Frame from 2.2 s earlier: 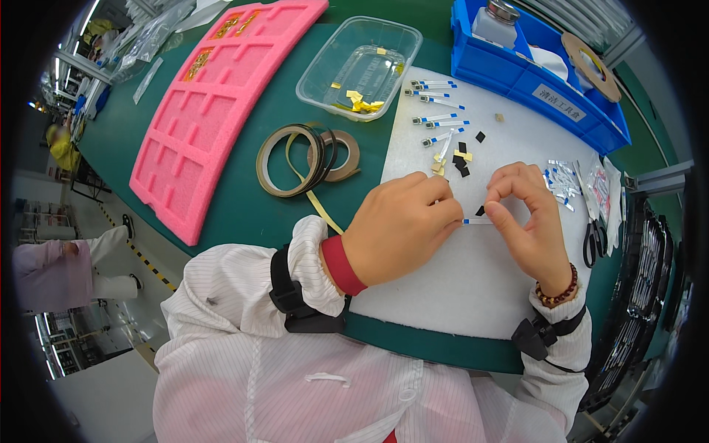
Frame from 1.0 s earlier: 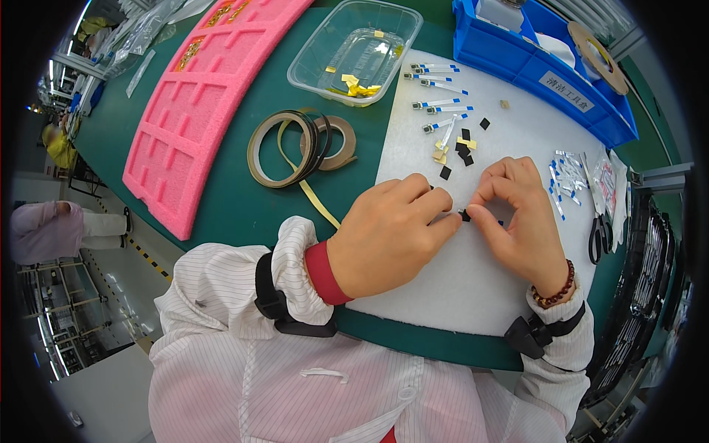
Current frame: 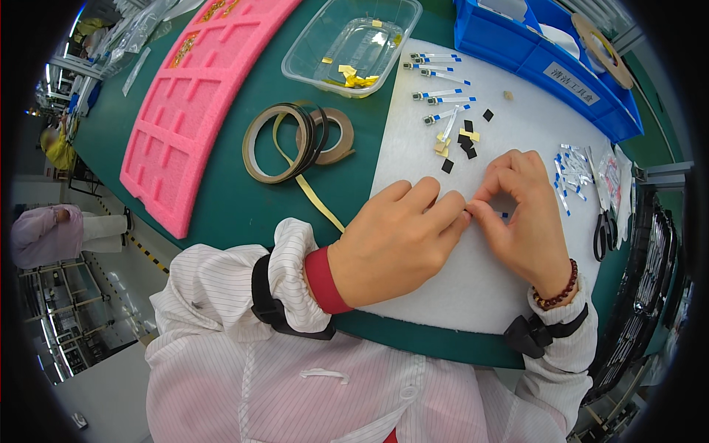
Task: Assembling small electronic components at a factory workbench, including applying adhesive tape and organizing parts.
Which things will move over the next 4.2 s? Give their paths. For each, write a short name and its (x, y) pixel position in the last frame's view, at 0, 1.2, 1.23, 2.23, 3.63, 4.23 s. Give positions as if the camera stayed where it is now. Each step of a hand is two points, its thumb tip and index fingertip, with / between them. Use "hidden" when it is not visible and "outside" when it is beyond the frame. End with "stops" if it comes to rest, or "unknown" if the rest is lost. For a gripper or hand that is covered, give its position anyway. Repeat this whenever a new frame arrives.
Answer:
white flex cable with blue ends: (487, 213) (482, 212) (482, 211) (475, 187) (512, 164) (638, 324)
left hand: (434, 239)/(456, 217) (443, 207)/(450, 199) (444, 206)/(451, 198) (453, 196)/(449, 188) (453, 195)/(451, 185) (410, 169)/(406, 168)
right hand: (479, 205)/(491, 201) (477, 174)/(497, 176) (478, 172)/(496, 175) (481, 183)/(483, 180) (527, 156)/(524, 159) (647, 327)/(645, 327)

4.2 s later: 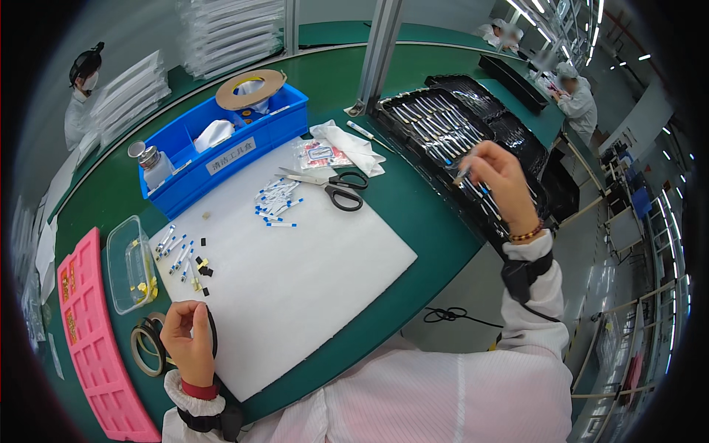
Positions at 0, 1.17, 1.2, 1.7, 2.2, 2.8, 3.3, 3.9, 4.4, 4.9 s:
white flex cable with blue ends: (462, 173) (524, 217) (524, 218) hidden hidden hidden hidden hidden hidden hidden
left hand: (200, 309)/(200, 310) (194, 303)/(196, 309) (194, 303)/(197, 309) (206, 304)/(205, 304) (202, 304)/(198, 304) (187, 297)/(186, 297) (210, 311)/(206, 310) (231, 326)/(223, 331) (194, 281)/(188, 275) (182, 279)/(177, 277)
right hand: (470, 161)/(469, 163) (523, 213)/(525, 211) (523, 213)/(525, 211) (498, 195)/(500, 192) (254, 261)/(252, 256) (226, 285)/(214, 279) (230, 285)/(218, 279) (226, 288)/(210, 284) (226, 287)/(214, 281) (221, 267)/(210, 257)

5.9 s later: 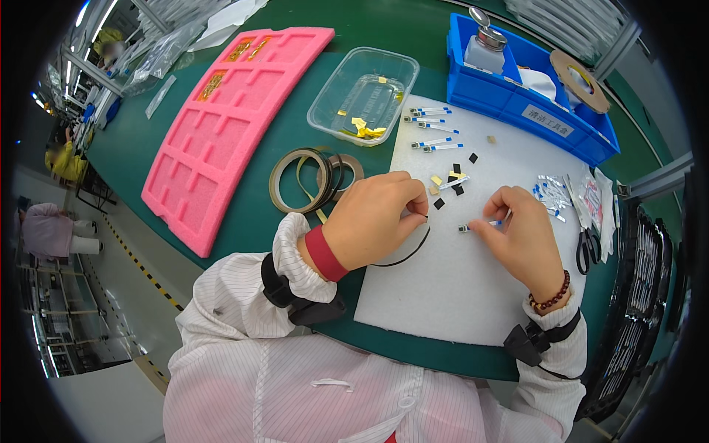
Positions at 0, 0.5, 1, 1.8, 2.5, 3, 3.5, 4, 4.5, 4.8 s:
small black adhesive square: (427, 216) (456, 212) (457, 207) (456, 214) stops
left hand: (418, 221)/(418, 210) (445, 220)/(441, 211) (443, 213)/(440, 207) (446, 219)/(444, 213) (443, 223)/(444, 217) stops
right hand: (478, 222)/(491, 215) (458, 220)/(463, 216) (468, 213)/(477, 208) (469, 223)/(471, 219) (467, 225)/(469, 221) stops

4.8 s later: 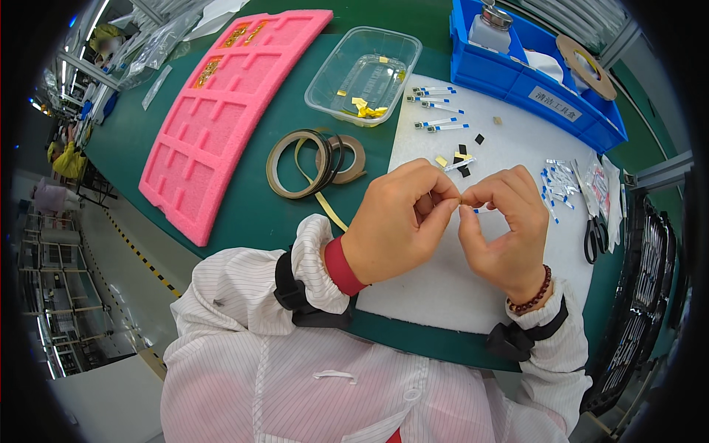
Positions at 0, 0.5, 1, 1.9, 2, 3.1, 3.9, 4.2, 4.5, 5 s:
small black adhesive square: (461, 199) (464, 198) (464, 196) (464, 198) (463, 197) (479, 199) (472, 191) (482, 202) (476, 215) (473, 213)
left hand: (448, 207)/(448, 202) (451, 208)/(450, 202) (453, 206)/(450, 198) (454, 208)/(451, 200) (453, 207)/(450, 199) (469, 202)/(467, 216) (458, 206)/(457, 201) (446, 206)/(451, 198) (447, 223)/(455, 213) (447, 236)/(460, 223)
right hand: (472, 209)/(473, 205) (474, 207)/(475, 203) (472, 207)/(473, 201) (474, 202)/(473, 201) (473, 202)/(473, 200) (479, 191)/(475, 187) (480, 188)/(489, 187) (497, 192)/(501, 189) (490, 210)/(492, 206) (485, 209)/(489, 207)

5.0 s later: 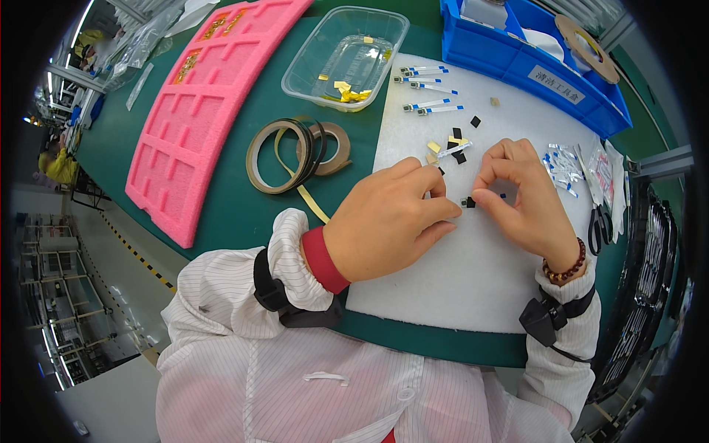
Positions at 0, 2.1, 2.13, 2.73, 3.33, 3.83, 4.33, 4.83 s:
white flex cable with blue ends: (483, 199) (475, 201) (475, 201) (474, 201) (473, 167) (490, 176) (639, 278) (605, 374)
white flex cable with blue ends: (453, 150) (460, 151) (462, 151) (461, 152) (467, 156) (475, 159) (453, 152) (453, 153)
small black adhesive square: (471, 203) (467, 199) (467, 199) (467, 202) (465, 182) (488, 186) hidden hidden
left hand: (442, 228)/(457, 213) (448, 222)/(456, 204) (449, 216)/(455, 198) (447, 203)/(446, 193) (439, 176)/(439, 171) (447, 195)/(453, 196) (403, 159)/(414, 155) (410, 159)/(417, 158)
right hand: (484, 197)/(488, 196) (468, 182)/(488, 171) (468, 180)/(486, 171) (470, 171)/(480, 171) (501, 170)/(480, 166) (495, 179)/(487, 173) (642, 275)/(641, 268) (607, 371)/(606, 373)

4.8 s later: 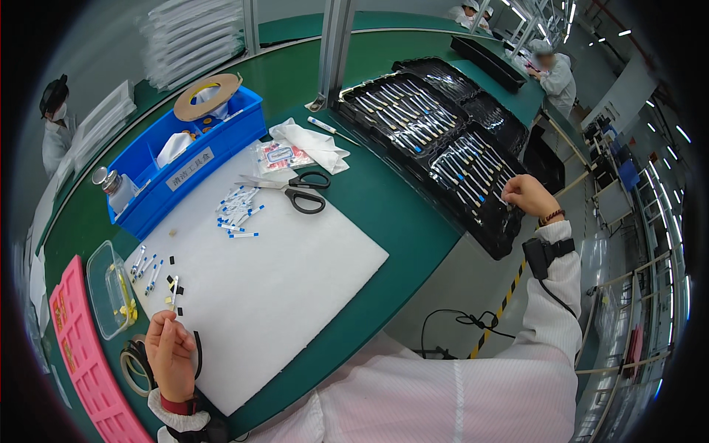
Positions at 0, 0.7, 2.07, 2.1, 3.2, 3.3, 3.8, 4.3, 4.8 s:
white flex cable with blue ends: (175, 293) (176, 290) (191, 294) (199, 297) (212, 307) (210, 311) (222, 312) (209, 318) (209, 318)
small black adhesive square: hidden hidden hidden hidden (184, 307) (186, 308) (191, 307) (201, 308) (204, 309)
left hand: (165, 320)/(170, 314) (171, 318)/(177, 311) (190, 309)/(183, 307) (196, 311)/(189, 309) (187, 314)/(180, 310) (189, 315)/(180, 311) (192, 315)/(184, 310) (200, 318)/(195, 315) (203, 321)/(200, 317)
right hand: (505, 197)/(508, 198) (504, 203)/(503, 200) (217, 278)/(218, 276) (217, 275)/(218, 273) (223, 298)/(225, 293) (222, 299)/(219, 295) (242, 305)/(230, 302) (210, 304)/(204, 297) (209, 306)/(206, 301)

